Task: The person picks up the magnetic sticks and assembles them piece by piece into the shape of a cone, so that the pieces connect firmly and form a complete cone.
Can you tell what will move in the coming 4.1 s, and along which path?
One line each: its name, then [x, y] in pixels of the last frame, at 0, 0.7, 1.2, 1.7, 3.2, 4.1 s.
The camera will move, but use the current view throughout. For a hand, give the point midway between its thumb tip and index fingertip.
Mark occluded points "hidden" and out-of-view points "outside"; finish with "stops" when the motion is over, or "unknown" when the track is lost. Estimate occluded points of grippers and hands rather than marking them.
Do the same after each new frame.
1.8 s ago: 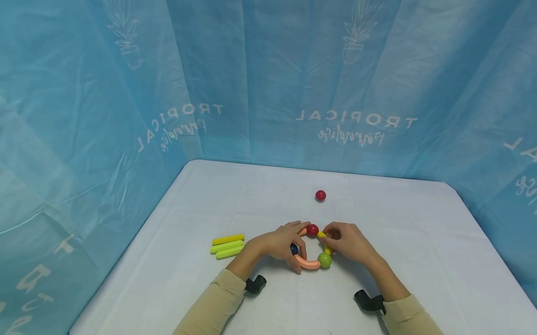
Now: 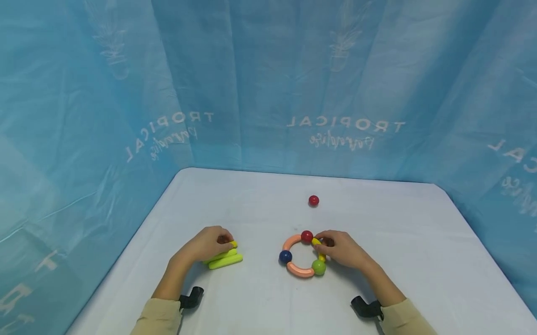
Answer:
yellow curved magnetic stick: [321, 250] [322, 257] [318, 260] [315, 261] [313, 264] [313, 265]
yellow straight magnetic stick: [232, 245] [243, 235] [268, 235] [280, 238] [286, 225] [288, 225]
left hand: [228, 244] [246, 226] [266, 229] [276, 233] [241, 243] [232, 250]

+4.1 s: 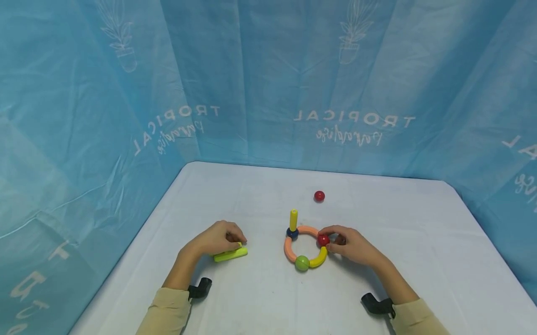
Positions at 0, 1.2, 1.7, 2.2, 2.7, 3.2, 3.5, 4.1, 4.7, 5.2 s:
yellow curved magnetic stick: [319, 261] [315, 265] [311, 264] [308, 261] [307, 261] [308, 261] [307, 261] [306, 258] [302, 254] [297, 256]
yellow straight magnetic stick: [294, 221] [295, 220] [297, 218] [296, 215] [296, 215] [296, 215] [296, 215] [301, 211] [307, 209] [308, 212]
light green straight magnetic stick: [235, 246] [234, 237] [242, 229] [257, 228] [278, 235] [290, 243] [289, 242] [290, 235] [288, 228] [285, 228]
light green straight magnetic stick: [231, 255] [231, 255] [231, 255] [231, 255] [231, 255] [231, 255] [231, 255] [231, 255] [238, 255] [242, 250]
left hand: [238, 244] [237, 232] [243, 219] [252, 217] [275, 226] [286, 235] [281, 233] [248, 241] [236, 256] [241, 251]

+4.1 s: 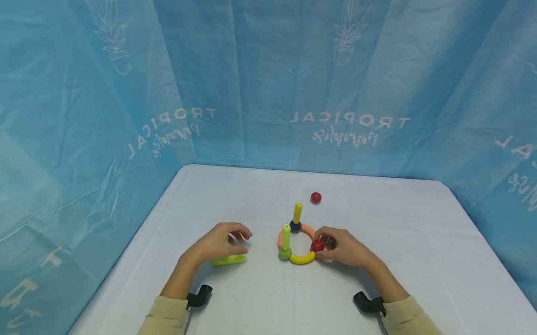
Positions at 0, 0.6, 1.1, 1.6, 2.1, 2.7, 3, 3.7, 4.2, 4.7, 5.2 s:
yellow curved magnetic stick: [303, 260] [299, 256] [294, 258] [288, 250] [284, 248] [282, 247] [282, 247] [286, 252] [286, 252] [283, 248] [281, 248]
yellow straight magnetic stick: [297, 213] [304, 210] [304, 213] [311, 212] [315, 218] stops
light green straight magnetic stick: [286, 237] [284, 230] [281, 230] [282, 220] [284, 217] [284, 216] stops
light green straight magnetic stick: [228, 261] [232, 258] [237, 253] [243, 248] [248, 244] [263, 239] [275, 238] [300, 240] stops
left hand: [244, 243] [233, 259] [237, 254] [242, 248] [248, 241] [260, 234] [272, 233] [297, 236] [297, 238] [289, 226] [279, 211]

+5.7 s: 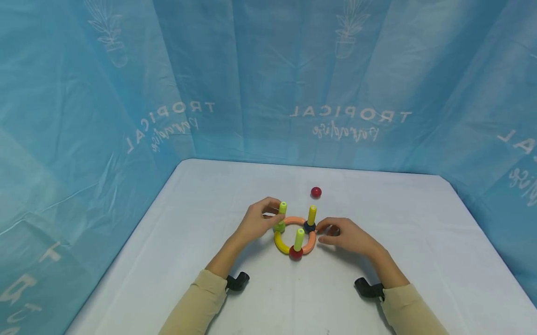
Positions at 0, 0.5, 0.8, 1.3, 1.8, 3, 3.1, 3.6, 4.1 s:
red magnetic ball: [315, 193] [315, 193] [316, 193] [316, 197] [316, 195] [298, 208] stops
right hand: [311, 234] [314, 197] [309, 192] [310, 196] [310, 194] [293, 208] [293, 209] [302, 210] [301, 218]

